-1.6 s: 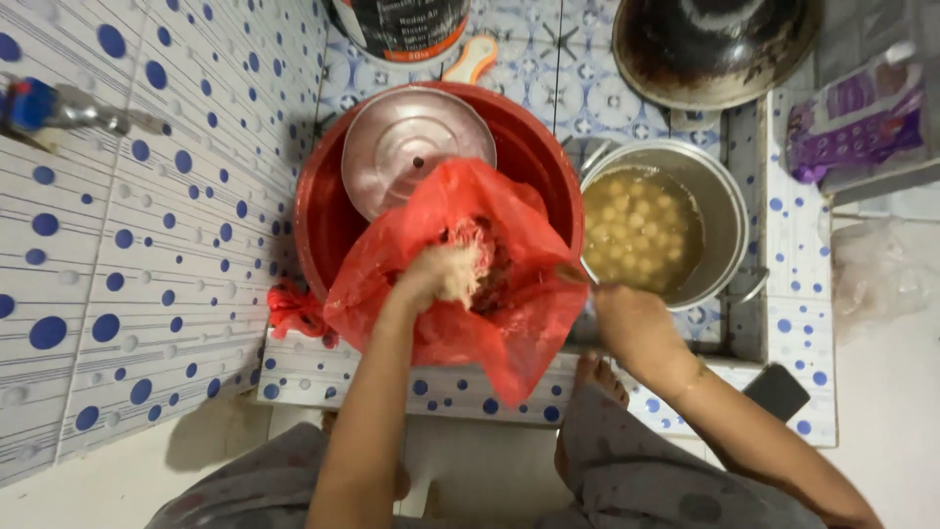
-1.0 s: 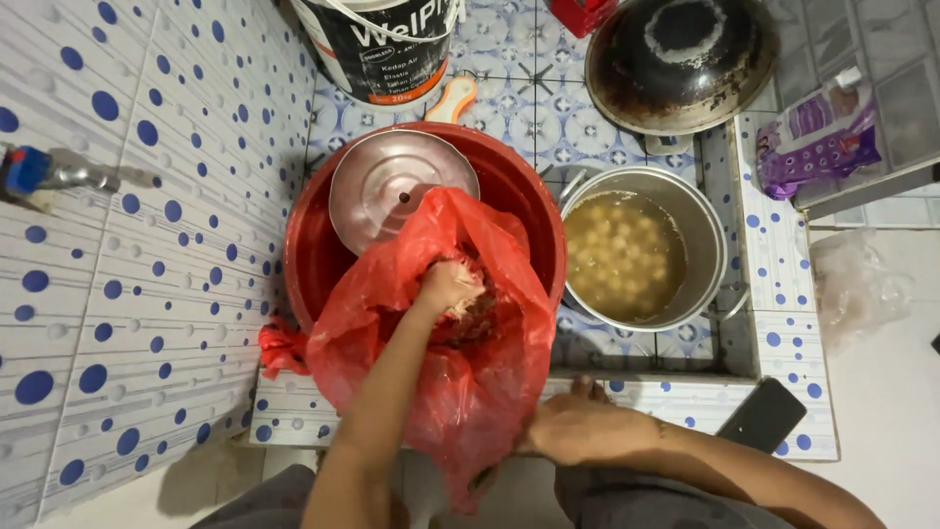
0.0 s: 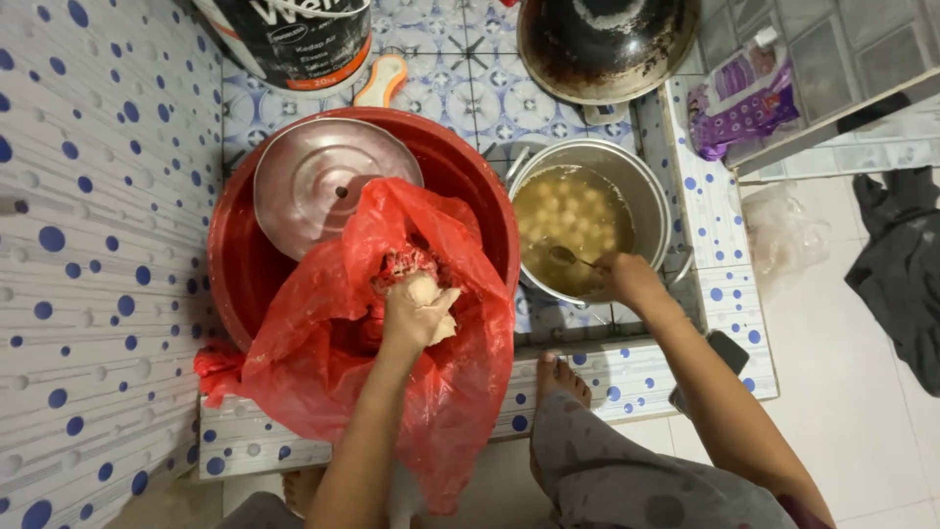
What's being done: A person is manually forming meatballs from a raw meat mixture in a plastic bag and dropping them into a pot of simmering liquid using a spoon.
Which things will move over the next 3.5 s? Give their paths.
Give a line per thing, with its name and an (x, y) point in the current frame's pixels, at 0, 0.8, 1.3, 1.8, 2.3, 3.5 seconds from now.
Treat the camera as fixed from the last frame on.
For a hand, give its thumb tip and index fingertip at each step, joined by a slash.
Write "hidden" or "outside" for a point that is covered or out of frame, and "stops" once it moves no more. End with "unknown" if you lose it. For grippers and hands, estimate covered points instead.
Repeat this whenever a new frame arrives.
gold metal spoon: (573, 259) (547, 244) (545, 242) (534, 237) (457, 268) (570, 239)
pale meatball: (421, 289) (409, 286) (419, 286) (425, 286) (431, 287) (555, 235)
left hand: (456, 287)/(436, 297) (440, 277)/(419, 295) (452, 285)/(438, 276) (441, 276)/(436, 288) (454, 289)/(435, 286) (430, 280)/(415, 292)
right hand: (604, 271)/(593, 265) (587, 263)/(576, 253) (587, 264)/(575, 253) (572, 269)/(562, 258) (527, 309)/(501, 298) (594, 260)/(587, 252)

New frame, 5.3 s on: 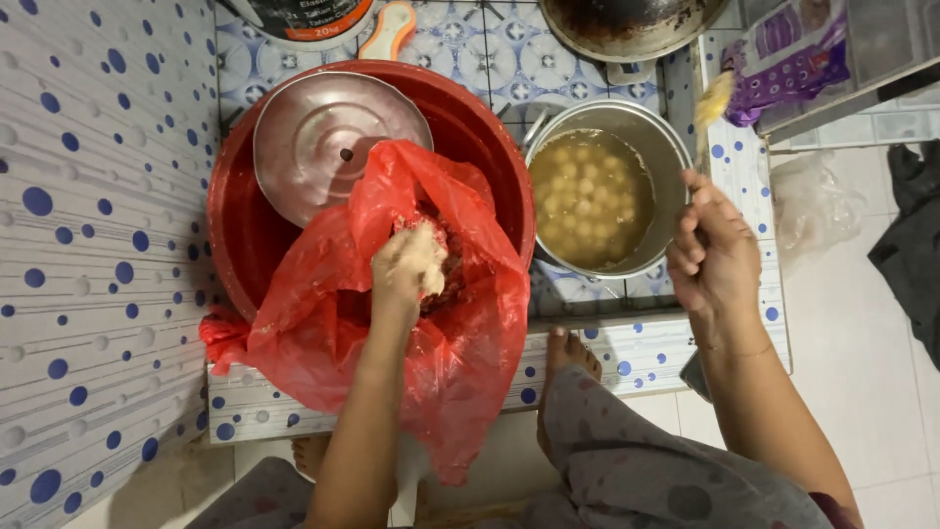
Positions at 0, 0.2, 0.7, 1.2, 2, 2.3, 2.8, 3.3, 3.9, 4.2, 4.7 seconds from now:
gold metal spoon: (705, 125) (637, 144) (567, 196) (570, 195) (570, 195) (565, 201) (478, 249) (480, 283) (574, 182) (574, 156) (504, 291)
handful of pale meat paste: (423, 260) (425, 263) (432, 264) (434, 271) (435, 269) (442, 264) (445, 281) (440, 286) (429, 275) (430, 274) (455, 259)
pale meatball: hidden hidden hidden (431, 261) (434, 259) (439, 254) (442, 266) (457, 274) (556, 181) hidden hidden
left hand: (423, 229)/(428, 245) (451, 248)/(441, 239) (454, 246)/(449, 260) (463, 254)/(446, 274) (470, 252)/(446, 270) (478, 256)/(463, 256) (483, 264)/(463, 280) (458, 276)/(459, 272) (445, 262)/(437, 275) (448, 258)/(423, 279) (496, 270)/(494, 267)
right hand: (701, 193)/(687, 171) (653, 209)/(638, 191) (597, 244)/(587, 226) (599, 242)/(586, 228) (600, 242)/(588, 226) (598, 250)/(586, 234) (550, 298)/(524, 277) (524, 309)/(508, 299) (594, 200)/(590, 193) (604, 202)/(593, 216) (537, 296)/(524, 296)

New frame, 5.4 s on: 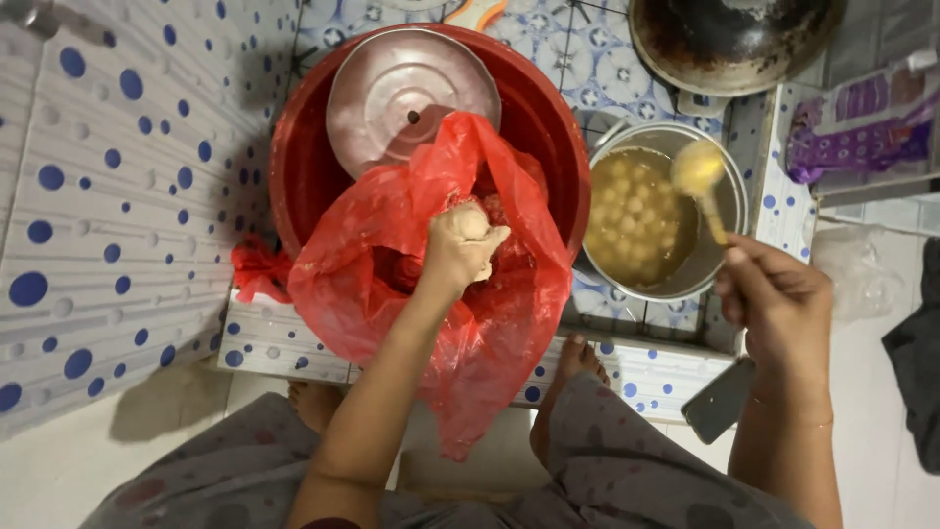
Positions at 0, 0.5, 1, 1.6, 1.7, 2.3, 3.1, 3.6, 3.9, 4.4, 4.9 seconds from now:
gold metal spoon: (707, 194) (803, 183) (652, 208) (656, 204) (646, 208) (555, 231) (585, 249) (678, 211) (646, 182) (522, 266) (514, 268)
handful of pale meat paste: (470, 235) (473, 233) (494, 238) (493, 245) (501, 240) (501, 254) (480, 259) (484, 254) (490, 247) (476, 243) (473, 246)
pale meatball: (470, 222) hidden hidden (497, 237) (498, 238) (502, 242) (567, 227) (665, 197) hidden hidden hidden
left hand: (505, 229)/(482, 232) (510, 220)/(492, 225) (532, 234)/(503, 244) (535, 243)/(505, 256) (538, 241)/(516, 242) (540, 253)/(522, 257) (494, 259)/(494, 256) (500, 252)/(491, 258) (527, 241)/(493, 249) (494, 209)/(480, 223) (462, 197)/(483, 218)
right hand: (733, 258)/(726, 244) (715, 287)/(702, 281) (665, 268)/(652, 255) (669, 260)/(657, 250) (663, 262)/(651, 253) (613, 285)/(598, 268) (622, 286)/(610, 277) (692, 228)/(685, 216) (660, 227)/(656, 220) (552, 301)/(538, 291) (554, 311)/(537, 289)

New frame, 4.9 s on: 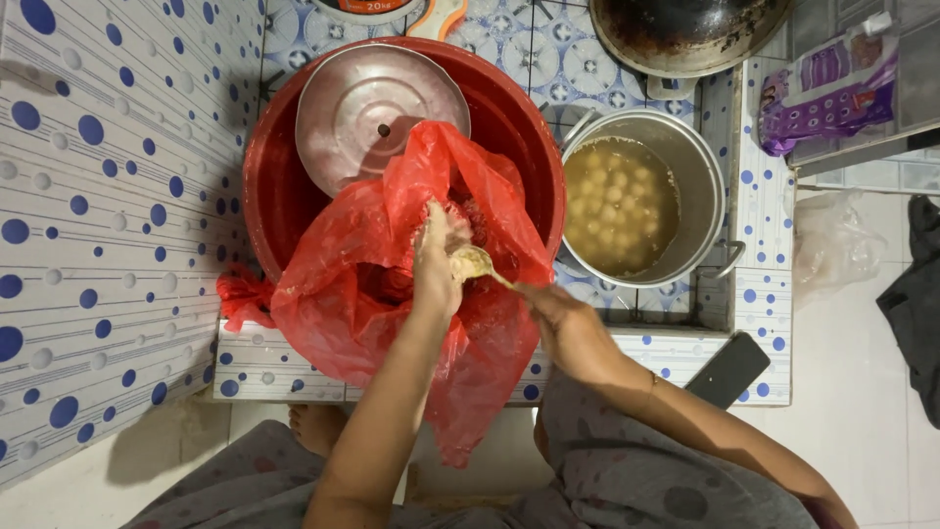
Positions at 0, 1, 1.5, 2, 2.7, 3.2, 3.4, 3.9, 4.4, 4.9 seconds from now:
gold metal spoon: (489, 272) (496, 262) (586, 218) (622, 194) (636, 187) (630, 191) (627, 192) (625, 194) (577, 216) (513, 233)
handful of pale meat paste: (448, 254) (471, 252) (412, 231) (440, 232) (461, 241) (460, 246) (462, 240) (464, 250) (468, 245) (476, 257)
pale meatball: hidden hidden hidden hidden hidden (461, 239) (466, 231) (466, 242) (472, 241) (478, 248)
left hand: (431, 207)/(455, 225) (437, 221)/(477, 235) (431, 199)/(412, 208) (467, 220)/(462, 231) (489, 231)/(464, 250) (502, 246)/(480, 256) (511, 235)/(489, 249) (506, 251)/(481, 259) (517, 246)/(498, 235) (514, 259)/(497, 265)
right hand: (533, 311)/(515, 290) (558, 302)/(531, 277) (622, 261)/(609, 245) (651, 247)/(642, 226) (660, 242)/(654, 220) (655, 241)/(646, 224) (654, 241)/(643, 224) (653, 242)/(642, 226) (616, 261)/(604, 243) (586, 283)/(558, 260)

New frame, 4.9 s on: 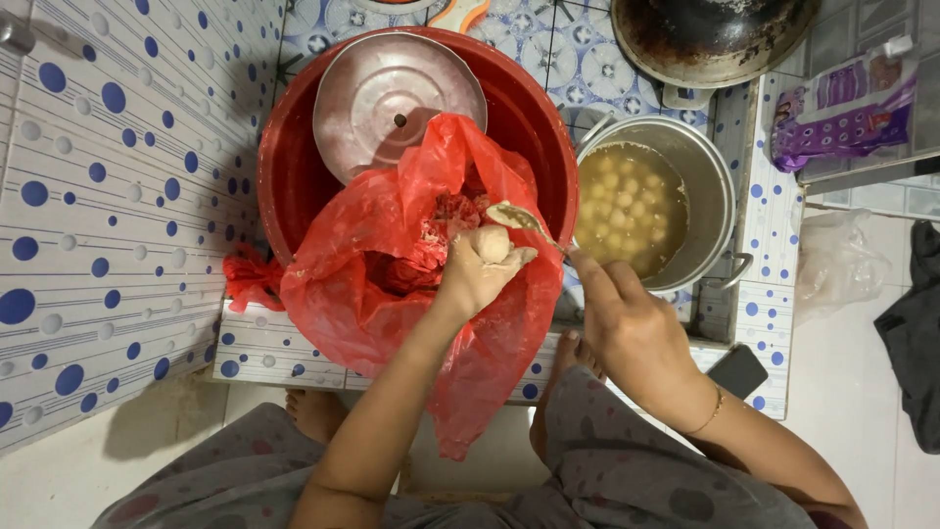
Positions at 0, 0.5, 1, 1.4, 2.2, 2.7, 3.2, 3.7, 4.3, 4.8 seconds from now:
gold metal spoon: (533, 228) (526, 268) (646, 204) (616, 189) (632, 174) (635, 180) (635, 184) (633, 192) (633, 195) (642, 195)
red plastic bag: (430, 270) (430, 270) (430, 270) (430, 270) (445, 267) (420, 263) (427, 262) (433, 256) (435, 248) (457, 244)
handful of pale meat paste: (489, 251) (477, 267) (467, 262) (459, 259) (456, 262) (453, 259) (451, 255) (449, 252) (443, 239) (456, 235)
pale meatball: (492, 242) (502, 257) (634, 190) hidden hidden hidden hidden hidden hidden hidden
left hand: (528, 256)/(509, 260) (490, 266)/(491, 262) (478, 258)/(473, 262) (474, 259)/(467, 262) (460, 248)/(459, 250) (368, 242)/(337, 227) (430, 272)/(427, 250) (453, 253)/(448, 233) (423, 270)/(435, 242) (436, 261)/(451, 228)
right hand: (603, 283)/(577, 258) (565, 297)/(551, 287) (661, 229)/(655, 220) (635, 211)/(628, 200) (653, 206)/(645, 197) (654, 212)/(648, 202) (657, 217)/(650, 207) (656, 224)/(650, 214) (652, 227)/(646, 217) (660, 229)/(656, 218)

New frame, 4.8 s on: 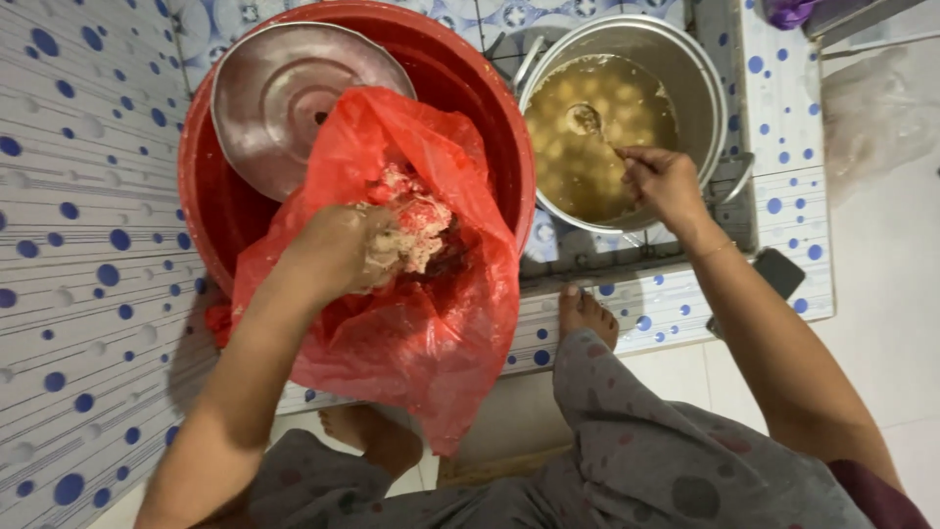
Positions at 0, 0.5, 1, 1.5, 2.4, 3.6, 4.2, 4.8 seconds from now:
gold metal spoon: (598, 131) (493, 212) (506, 257) (507, 245) (505, 246) (540, 154) (527, 170) (497, 233)
handful of pale meat paste: (394, 245) (417, 256) (415, 249) (433, 227) (418, 224) (418, 231) (418, 242) (405, 235)
left hand: (380, 280)/(386, 240) (413, 269)/(420, 254) (423, 250)/(419, 239) (445, 236)/(440, 242) (406, 261)/(400, 238) (424, 250)/(430, 225) (414, 265)/(419, 237) (395, 245)/(406, 227)
right hand: (627, 165)/(620, 153) (558, 239)/(543, 248) (563, 282)/(542, 280) (574, 292)/(542, 265) (558, 271)/(534, 264) (584, 198)/(571, 176) (575, 213)/(558, 193) (902, 88)/(913, 86)

